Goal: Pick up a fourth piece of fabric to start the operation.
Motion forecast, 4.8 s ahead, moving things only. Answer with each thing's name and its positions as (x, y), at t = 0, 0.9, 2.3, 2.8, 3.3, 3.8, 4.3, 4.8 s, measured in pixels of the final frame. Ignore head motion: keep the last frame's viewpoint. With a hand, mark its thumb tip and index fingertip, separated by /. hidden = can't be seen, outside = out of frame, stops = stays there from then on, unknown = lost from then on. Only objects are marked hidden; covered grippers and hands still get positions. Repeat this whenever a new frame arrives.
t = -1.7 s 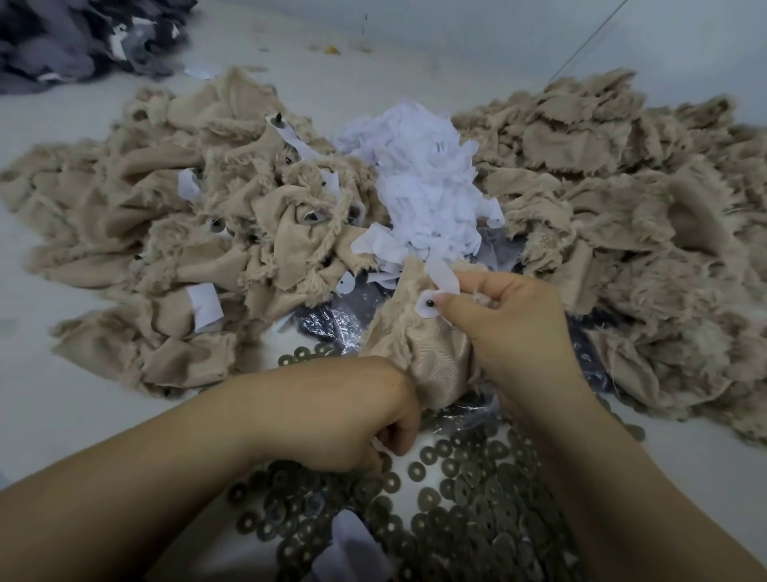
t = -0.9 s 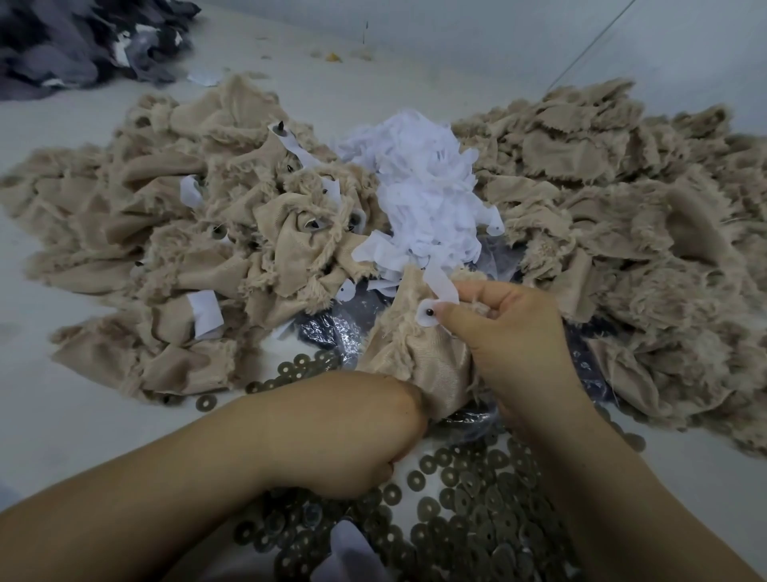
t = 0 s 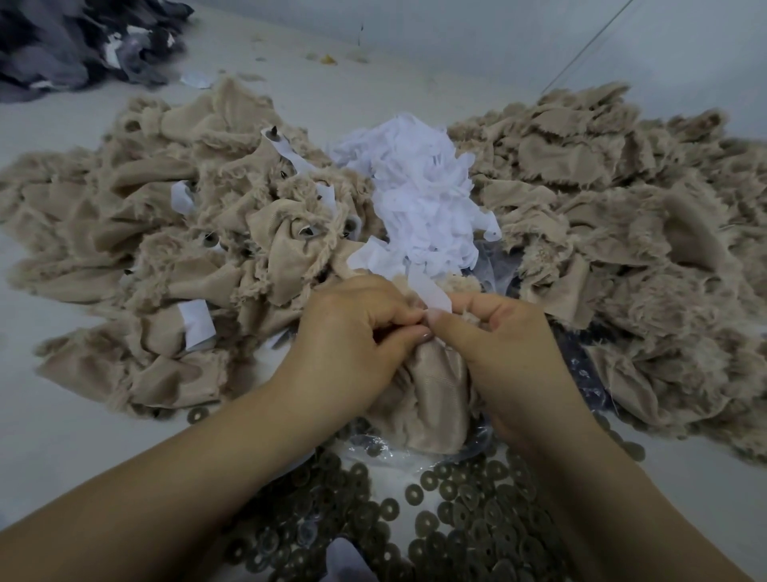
tan furry fabric piece: (429, 386) (423, 392) (429, 351) (432, 349) (442, 331) (440, 321) (435, 333) (430, 338)
white fabric strip: (429, 290) (425, 298) (469, 356) (439, 409) (439, 433) (413, 401) (412, 412) (404, 420)
left hand: (423, 323)/(417, 318) (425, 333)/(418, 331) (397, 288)/(404, 295) (439, 334)/(453, 308) (419, 295)/(417, 307) (436, 277)/(437, 262) (428, 280)/(416, 304) (409, 287)/(418, 309)
right hand: (425, 312)/(415, 315) (422, 317)/(404, 307) (448, 279)/(430, 313) (442, 275)/(398, 309) (456, 326)/(428, 316) (438, 273)/(394, 273) (433, 289)/(401, 285) (423, 303)/(384, 293)

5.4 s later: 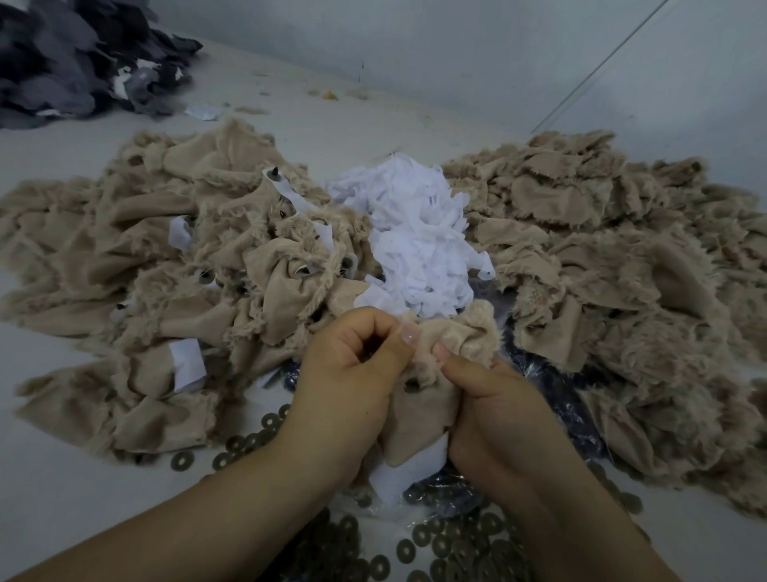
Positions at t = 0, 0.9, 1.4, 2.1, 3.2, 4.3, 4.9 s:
tan furry fabric piece: (427, 384) (426, 380) (423, 376) (420, 384) (424, 388) (421, 383) (433, 352)
white fabric strip: (405, 473) (390, 472) (376, 467) (377, 470) (396, 469) (401, 464) (445, 436)
left hand: (415, 325)/(410, 358) (392, 324)/(374, 374) (390, 326)/(387, 364) (391, 314)/(389, 361) (400, 334)/(397, 376) (402, 327)/(395, 366) (478, 462)/(450, 431)
right hand: (426, 346)/(398, 328) (428, 342)/(396, 328) (435, 336)/(398, 332) (433, 336)/(399, 332) (422, 343)/(384, 342) (425, 344)/(376, 353) (431, 336)/(377, 352)

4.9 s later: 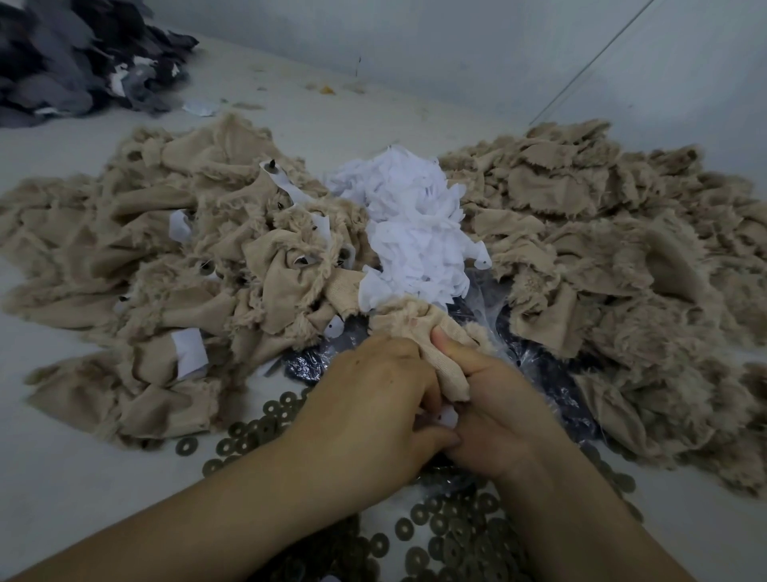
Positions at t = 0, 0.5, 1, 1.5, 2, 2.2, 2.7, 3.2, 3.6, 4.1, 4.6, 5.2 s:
tan furry fabric piece: (429, 338) (417, 337) (414, 340) (440, 334) (429, 366) (434, 366) (425, 371) (413, 368) (380, 369) (391, 366) (389, 362) (397, 365)
white fabric strip: (441, 418) (450, 421) (450, 424) (429, 391) (397, 369) (419, 375) (394, 368) (371, 362) (338, 352) (356, 348) (351, 342) (360, 348)
left hand: (473, 442)/(445, 413) (450, 420)/(462, 416) (449, 421)/(454, 419) (439, 373)/(430, 383) (404, 332)/(400, 346) (423, 358)/(414, 372) (399, 328)/(389, 343) (384, 322)/(384, 336) (346, 303)/(349, 316) (364, 305)/(365, 313) (353, 298)/(358, 311) (367, 305)/(368, 314)
right hand: (427, 323)/(375, 340) (423, 326)/(375, 341) (417, 336)/(384, 355) (422, 334)/(379, 355) (420, 326)/(381, 326) (423, 324)/(382, 330) (418, 329)/(383, 326) (420, 321)/(379, 318) (436, 381)/(445, 395) (412, 388)/(421, 388) (417, 429)/(407, 399) (416, 387)/(403, 351)

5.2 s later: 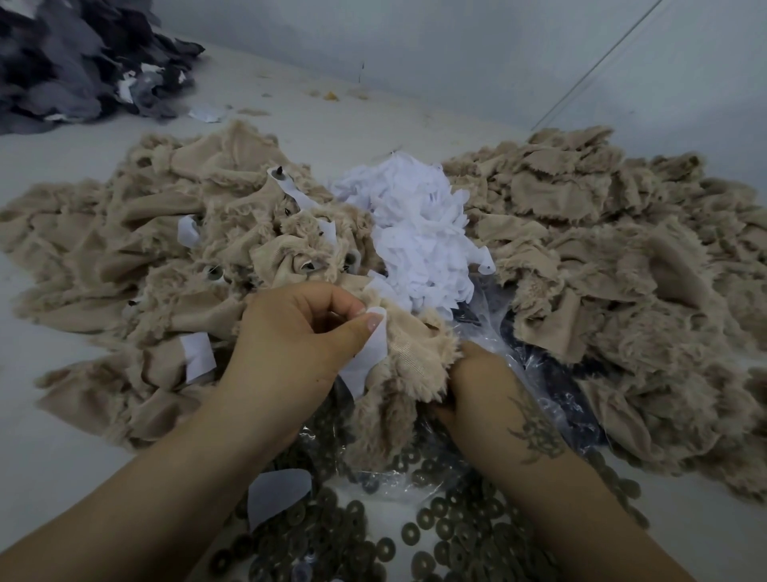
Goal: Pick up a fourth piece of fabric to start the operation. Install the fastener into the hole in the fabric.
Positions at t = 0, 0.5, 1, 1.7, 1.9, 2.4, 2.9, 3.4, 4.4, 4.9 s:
tan furry fabric piece: (404, 370) (418, 361) (432, 358) (439, 364) (431, 364) (436, 383) (434, 384) (436, 382) (434, 387) (432, 387)
white fabric strip: (367, 353) (375, 362) (391, 370) (400, 376) (398, 368) (418, 374) (409, 384) (412, 383) (413, 381) (406, 385)
left hand: (375, 310)/(375, 319) (384, 319)/(384, 331) (403, 328)/(396, 345) (412, 336)/(402, 351) (406, 332)/(400, 341) (410, 333)/(412, 345) (402, 346)/(409, 344) (393, 347)/(419, 345) (407, 347)/(412, 344) (402, 340)/(403, 343)
right hand: (421, 392)/(408, 355) (413, 365)/(407, 336) (418, 361)/(404, 325) (422, 355)/(419, 357) (437, 338)/(409, 347) (425, 333)/(394, 326) (423, 335)/(391, 338) (422, 336)/(387, 334) (417, 342)/(387, 335) (420, 342)/(401, 340)

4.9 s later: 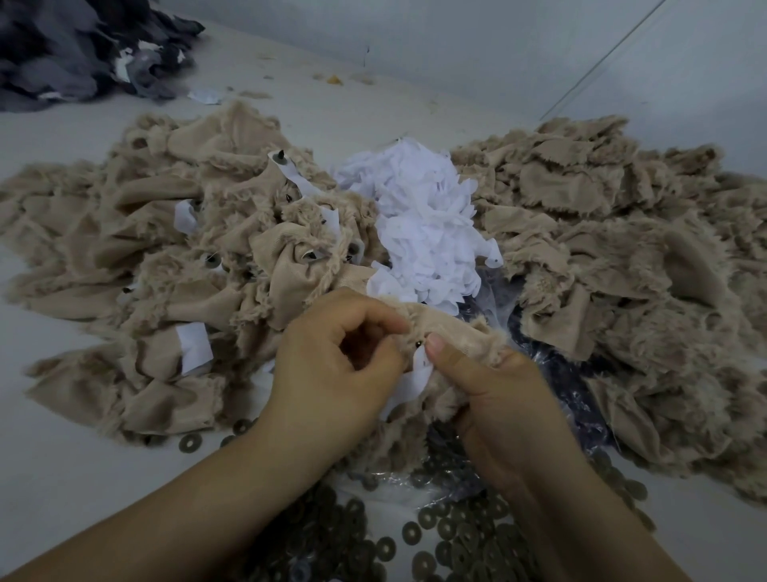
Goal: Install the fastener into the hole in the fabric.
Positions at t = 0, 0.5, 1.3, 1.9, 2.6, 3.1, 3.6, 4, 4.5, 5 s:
tan furry fabric piece: (437, 384) (447, 375) (452, 381) (448, 384) (441, 386) (437, 387) (439, 383) (442, 387) (437, 360) (425, 365)
white fabric strip: (411, 382) (415, 375) (434, 369) (424, 390) (417, 380) (417, 375) (421, 377) (426, 378) (454, 364) (432, 366)
black fastener stud: (418, 343) hidden hidden hidden hidden hidden hidden (425, 354) (465, 319) (438, 331)
left hand: (408, 335)/(409, 339) (433, 390)/(423, 366) (435, 346)/(440, 358) (434, 356)/(435, 354) (434, 344)/(421, 361) (424, 349)/(414, 360) (415, 342)/(409, 362) (421, 360)/(431, 351) (376, 391)/(374, 367) (378, 503)/(383, 491)
right hand: (426, 338)/(406, 334) (432, 337)/(417, 340) (429, 341)/(421, 346) (425, 343)/(418, 328) (427, 342)/(419, 330) (423, 344)/(412, 347) (429, 344)/(418, 350) (436, 339)/(425, 346) (467, 319)/(465, 315) (441, 326)/(443, 339)

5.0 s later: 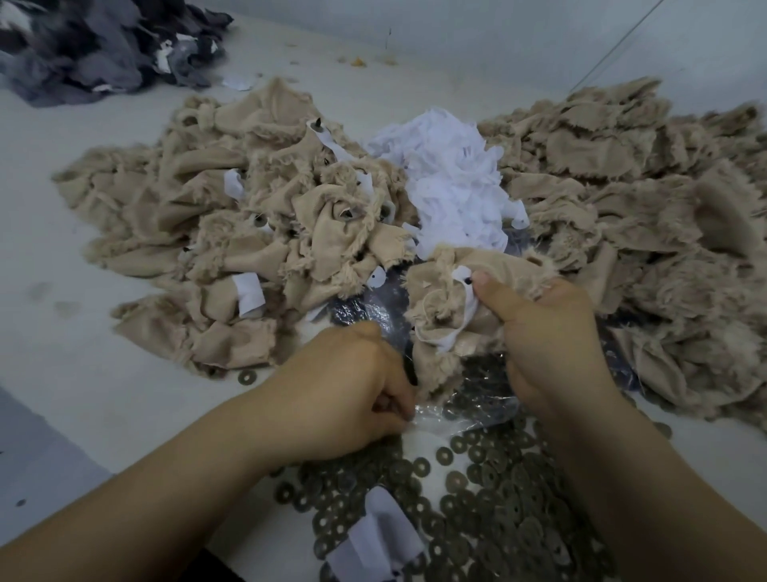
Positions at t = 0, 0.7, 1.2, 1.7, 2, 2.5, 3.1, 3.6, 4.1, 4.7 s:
white fabric strip: (461, 312) (459, 319) (456, 321) (457, 313) (448, 329) (448, 331) (451, 330) (449, 334) (454, 339) (476, 299)
metal washer: hidden hidden hidden hidden hidden hidden (446, 286) (448, 295) (450, 303) (468, 266)
black fastener stud: (467, 280) (462, 285) (456, 288) (452, 293) hidden hidden hidden hidden hidden (470, 266)
left hand: (415, 425)/(418, 417) (457, 456)/(458, 446) (428, 438)/(428, 437) (458, 434)/(475, 426) (451, 294)/(451, 286) (447, 299)/(448, 295) (439, 293)/(446, 287) (436, 294)/(434, 286) (445, 299)/(441, 303) (470, 320)/(454, 275)
right hand: (471, 274)/(472, 288) (457, 270)/(485, 290) (458, 274)/(481, 302) (456, 284)/(463, 307) (446, 285)/(451, 291) (449, 287)/(450, 282) (454, 283)/(450, 279) (450, 281)/(439, 281) (454, 287)/(436, 286) (488, 256)/(466, 255)

